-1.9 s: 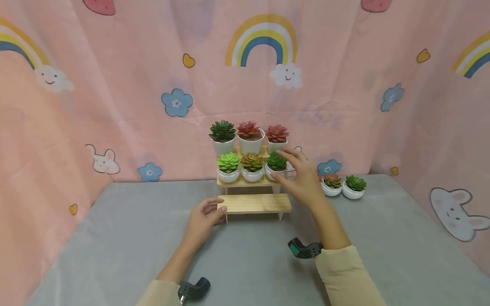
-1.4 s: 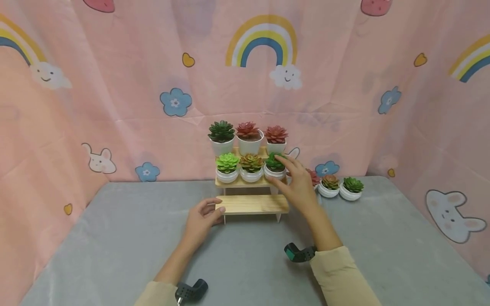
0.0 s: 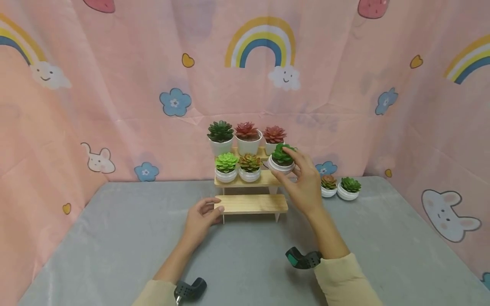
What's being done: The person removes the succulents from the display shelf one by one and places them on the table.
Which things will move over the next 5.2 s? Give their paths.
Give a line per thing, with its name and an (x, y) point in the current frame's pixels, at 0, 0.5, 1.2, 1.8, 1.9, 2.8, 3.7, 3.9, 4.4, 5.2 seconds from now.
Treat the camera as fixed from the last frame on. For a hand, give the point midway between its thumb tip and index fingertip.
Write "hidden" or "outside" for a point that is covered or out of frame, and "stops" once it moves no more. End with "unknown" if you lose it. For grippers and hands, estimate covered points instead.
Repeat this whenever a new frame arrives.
green succulent in round white pot: (282, 159) (301, 168) (309, 186) (311, 196) stops
right hand: (284, 160) (305, 167) (312, 185) (314, 195) (313, 196) (313, 197) (317, 191) (316, 186) (290, 173) (252, 165)

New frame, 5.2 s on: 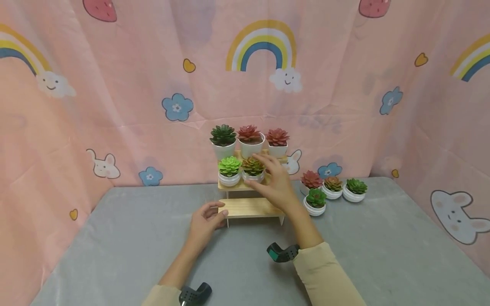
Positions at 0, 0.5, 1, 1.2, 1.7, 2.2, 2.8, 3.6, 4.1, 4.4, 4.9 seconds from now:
yellow-brown succulent in round white pot: (253, 170) (253, 171) (252, 171) (252, 171) (264, 165) (303, 171) (341, 182) (340, 199) (338, 204) stops
right hand: (256, 168) (254, 170) (254, 170) (254, 170) (268, 163) (308, 171) (346, 180) (346, 197) (343, 201) stops

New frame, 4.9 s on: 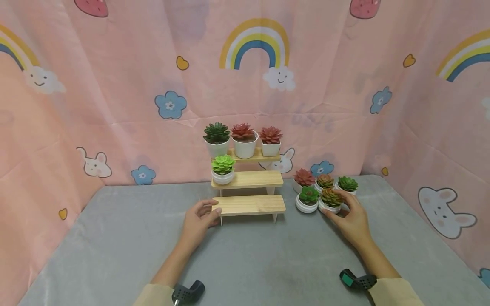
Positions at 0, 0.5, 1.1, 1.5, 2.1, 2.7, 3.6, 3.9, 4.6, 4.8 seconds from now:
lime succulent in round white pot: (223, 169) (223, 169) (223, 169) (223, 169) (223, 169) (223, 169) (223, 170) (223, 170) (227, 171) (232, 173)
right hand: (333, 199) (333, 199) (336, 192) (328, 185) (278, 168) (237, 164) (226, 168) (225, 169) (230, 169) (236, 171)

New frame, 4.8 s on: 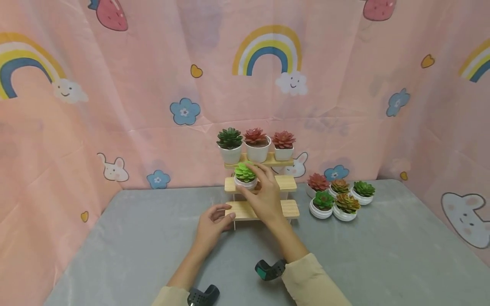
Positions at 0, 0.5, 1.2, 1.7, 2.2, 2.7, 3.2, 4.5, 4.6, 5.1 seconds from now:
lime succulent in round white pot: (245, 177) (282, 172) (354, 174) (381, 184) (381, 193) (377, 201) (376, 207) (376, 209) stops
right hand: (249, 175) (288, 166) (359, 168) (382, 178) (383, 189) (379, 198) (377, 203) (377, 203) (377, 203) (382, 196)

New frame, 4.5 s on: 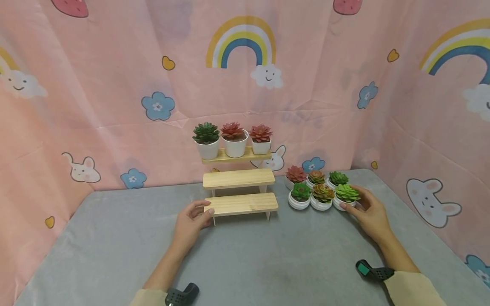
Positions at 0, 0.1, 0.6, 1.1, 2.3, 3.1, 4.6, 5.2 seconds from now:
red succulent in square white pot: (261, 139) (261, 139) (261, 139) (261, 139) (261, 140) (261, 141) (304, 202) (305, 208)
right hand: (351, 193) (351, 193) (355, 185) (327, 162) (263, 138) (262, 140) (307, 200) (306, 207)

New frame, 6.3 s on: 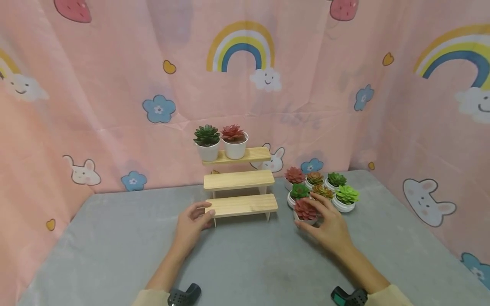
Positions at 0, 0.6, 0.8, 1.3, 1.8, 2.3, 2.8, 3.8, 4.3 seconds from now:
red succulent in tall round white pot: (234, 142) (234, 142) (234, 142) (234, 142) (234, 142) (234, 143) (236, 143) (300, 169) (321, 199)
right hand: (306, 208) (296, 181) (277, 167) (242, 141) (237, 140) (238, 140) (239, 141) (306, 167) (327, 197)

